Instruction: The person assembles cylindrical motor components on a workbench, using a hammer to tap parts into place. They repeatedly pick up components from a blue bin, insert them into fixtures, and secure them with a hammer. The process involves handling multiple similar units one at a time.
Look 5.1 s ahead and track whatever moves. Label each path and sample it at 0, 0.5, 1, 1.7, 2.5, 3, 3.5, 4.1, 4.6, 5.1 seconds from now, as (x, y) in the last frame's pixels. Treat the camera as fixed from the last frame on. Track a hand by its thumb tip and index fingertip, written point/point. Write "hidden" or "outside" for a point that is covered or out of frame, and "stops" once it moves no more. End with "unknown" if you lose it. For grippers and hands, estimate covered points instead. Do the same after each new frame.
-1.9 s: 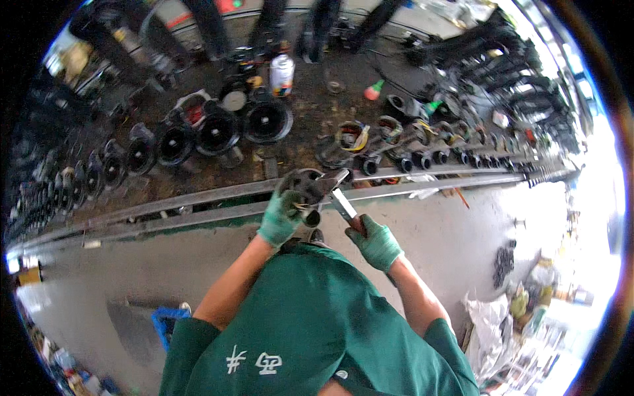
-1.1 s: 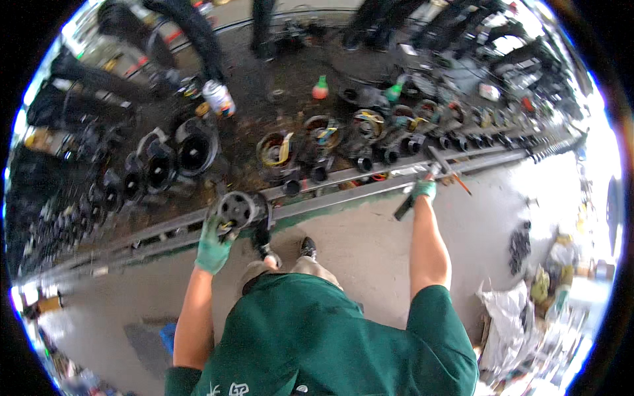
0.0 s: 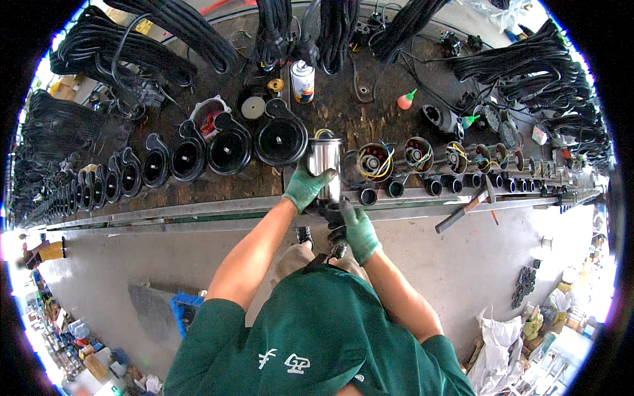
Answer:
hammer: (468, 206) (468, 206) (468, 206) (468, 206) (468, 206) (468, 206) (468, 206) (472, 201) (484, 178) (393, 65)
steel motor housing with black base: (324, 168) (328, 147) (326, 159) (338, 141) stops
steel motor housing with black base: (371, 163) (371, 163) (372, 161) (358, 207) (355, 206) (361, 206) stops
left hand: (334, 175)/(320, 153) (304, 155)/(324, 158) (321, 169)/(324, 168) (328, 146)/(339, 151) (325, 141)/(332, 150) (344, 214)/(342, 187) (343, 209)/(328, 194) (253, 264)/(251, 260) (264, 266)/(265, 264) (264, 294)/(264, 292)
right hand: (343, 207)/(343, 208) (337, 188)/(335, 159) (363, 198)/(375, 194) (356, 228)/(370, 225) (353, 230)/(363, 225) (357, 234)/(363, 229) (381, 224)/(381, 221) (456, 208)/(454, 213) (481, 233)/(478, 224) (396, 61)/(398, 65)

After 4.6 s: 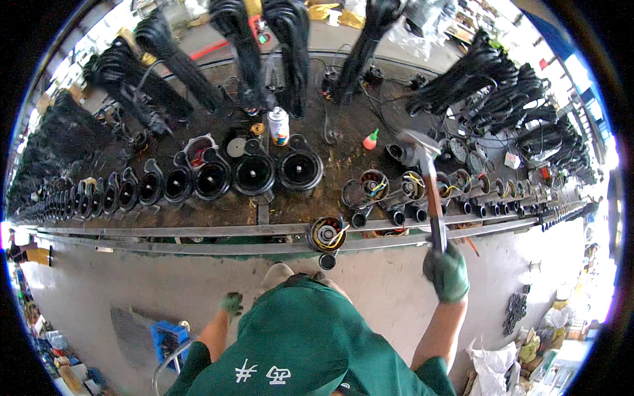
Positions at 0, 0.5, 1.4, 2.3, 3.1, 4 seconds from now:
hammer: (433, 198) (358, 109) hidden hidden hidden hidden
platform cart with metal handle: (144, 337) (144, 337) (144, 368) (173, 391) outside outside
blue plastic bin: (170, 342) (170, 342) (168, 352) (184, 348) (275, 354) (350, 346)
left hand: (240, 296)/(240, 295) (238, 321)/(238, 320) (176, 392)/outside (179, 367)/(181, 366) (312, 386)/(311, 387) (414, 386)/(417, 385)
right hand: (434, 249)/(432, 242) (359, 106)/(361, 110) (413, 188)/(406, 181) (249, 299)/(248, 285) (292, 345)/(287, 343) (341, 333)/(339, 333)

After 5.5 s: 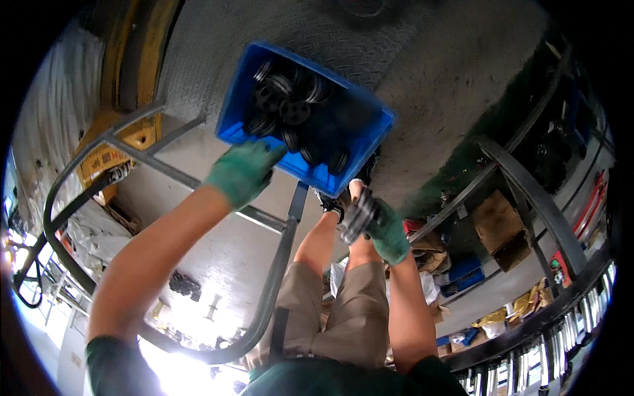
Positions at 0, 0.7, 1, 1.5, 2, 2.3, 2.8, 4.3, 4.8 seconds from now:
round metal end cap with holes: (355, 220) (379, 209) (381, 207) (373, 205) (372, 204) (375, 208) (480, 362) (556, 371) (553, 384)
round metal end cap with holes: (365, 213) (380, 218) (381, 217) (371, 214) (368, 213) (371, 215) (417, 367) (531, 361) (523, 357)
round metal end cap with holes: hidden hidden hidden hidden hidden hidden (325, 148) (335, 357) outside
round metal end cap with holes: hidden hidden hidden hidden hidden hidden (300, 154) (294, 278) outside
round metal end cap with holes: hidden hidden hidden hidden hidden hidden (290, 196) (319, 292) outside
left hand: (267, 175)/(281, 149) (320, 135)/(322, 111) (330, 143)/(333, 115) (328, 136)/(341, 123) (328, 129)/(332, 123) (326, 132)/(331, 120) (287, 183)/(292, 162) (297, 301)/(298, 266) outside
right hand: (359, 218)/(360, 211) (377, 215)/(376, 211) (379, 213)/(378, 209) (368, 218)/(368, 209) (369, 218)/(365, 209) (370, 220)/(367, 211) (442, 364)/(460, 336) (533, 374)/(545, 364) (519, 371)/(529, 363)

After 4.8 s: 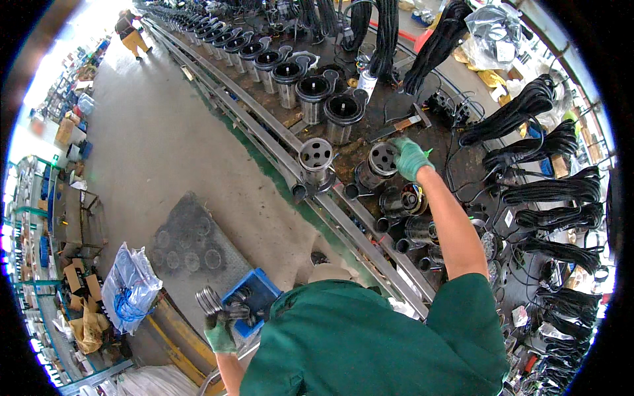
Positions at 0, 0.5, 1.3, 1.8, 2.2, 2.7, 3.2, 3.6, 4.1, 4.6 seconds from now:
steel motor housing with black base: (401, 201) (401, 201) (401, 201) (401, 201) (401, 201) (401, 201) (401, 201) (401, 201) (391, 204) (387, 201)
round metal end cap with holes: (207, 299) (269, 241) (416, 271) (442, 226) (450, 233) (450, 233) (450, 233) (450, 233) (429, 229) (432, 226)
round metal end cap with holes: (212, 304) (248, 246) (384, 240) (431, 203) (431, 198) (436, 204) (430, 200) (427, 200) (411, 194) (403, 189)
round metal end cap with holes: (236, 312) (287, 270) (338, 270) (383, 225) (391, 224) (418, 255) (461, 247) (456, 248) (464, 251) (464, 251)
left hand: (223, 315)/(219, 309) (265, 268)/(266, 247) (341, 252)/(343, 239) (402, 208)/(397, 199) (406, 191)/(400, 195) (399, 207)/(394, 197) (396, 211)/(393, 192) (392, 215)/(395, 183) (367, 236)/(373, 224) (369, 237)/(372, 233)
right hand: (393, 157)/(391, 142) (373, 186)/(364, 166) (410, 276)/(418, 255) (435, 245)/(433, 231) (424, 252)/(436, 234) (432, 263)/(441, 247) (471, 253)/(476, 242) (469, 250)/(476, 240) (388, 261)/(392, 249) (393, 252)/(392, 244)

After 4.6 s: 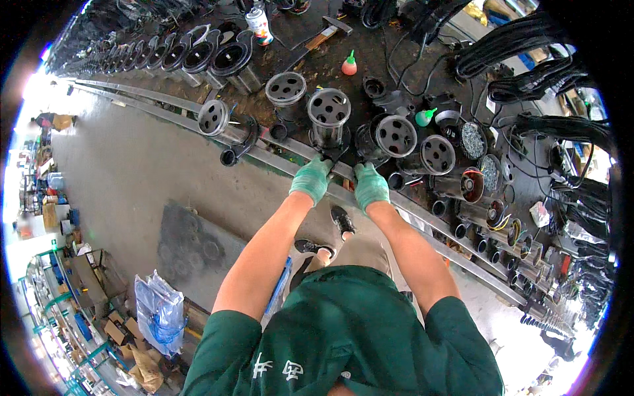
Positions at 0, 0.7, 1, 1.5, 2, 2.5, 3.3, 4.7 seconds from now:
steel motor housing with black base: (290, 105) (290, 105) (290, 105) (290, 105) (291, 103) (282, 143) (267, 150) (267, 150)
steel motor housing with black base: (329, 127) (319, 162) (317, 174) stops
steel motor housing with black base: (382, 141) (365, 172) (366, 176) (361, 189) stops
steel motor housing with black base: (422, 160) (422, 160) (422, 160) (422, 160) (422, 160) (422, 160) (423, 160) (397, 219)
round metal end cap with holes: (285, 88) (285, 88) (285, 88) (285, 88) (288, 80) (272, 125) (253, 142) (253, 142)
round metal end cap with holes: (396, 136) (368, 160) (373, 167) (369, 184) (370, 185) (370, 187) (365, 185) (365, 185)
round metal end cap with holes: (329, 107) (316, 147) (311, 162) stops
round metal end cap with holes: (437, 154) (437, 154) (437, 154) (437, 154) (437, 154) (437, 154) (441, 150) (400, 222)
left hand: (326, 172)/(329, 166) (309, 200)/(312, 192) (307, 206)/(308, 200) (290, 189)/(290, 178) (284, 149)/(291, 142) (275, 178)/(276, 171) (248, 165)/(222, 135) (233, 213)/(219, 189)
right hand: (362, 180)/(358, 171) (346, 207)/(347, 199) (342, 214)/(342, 205) (340, 222)/(341, 213) (343, 227)/(344, 214) (343, 225)/(343, 215) (395, 200)/(400, 191) (359, 256)/(366, 253)

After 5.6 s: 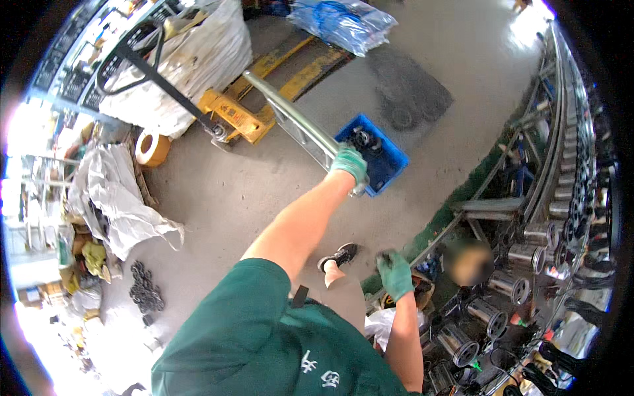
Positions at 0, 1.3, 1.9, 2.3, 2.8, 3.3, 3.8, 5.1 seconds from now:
platform cart with metal handle: (371, 109) (250, 219) (216, 244) (208, 248) (219, 253) stops
blue plastic bin: (371, 153) (246, 266) (204, 286) (193, 287) (198, 283) stops
round metal end cap with holes: hidden (201, 291) (201, 291) (201, 291) (201, 291) (206, 300) (209, 301) (202, 305)
left hand: (363, 178)/(357, 168) (208, 324)/(208, 322) (160, 323)/(158, 323) (146, 325)/(142, 321) (145, 331)/(143, 331) (143, 336)/(142, 339) (157, 325)/(156, 320) (202, 278)/(203, 273)
right hand: (379, 259)/(383, 255) (269, 297)/(272, 291) (216, 305)/(218, 301) (193, 304)/(196, 300) (219, 289)/(226, 288) (208, 297)/(210, 290) (212, 295)/(210, 292) (205, 306)/(210, 300)

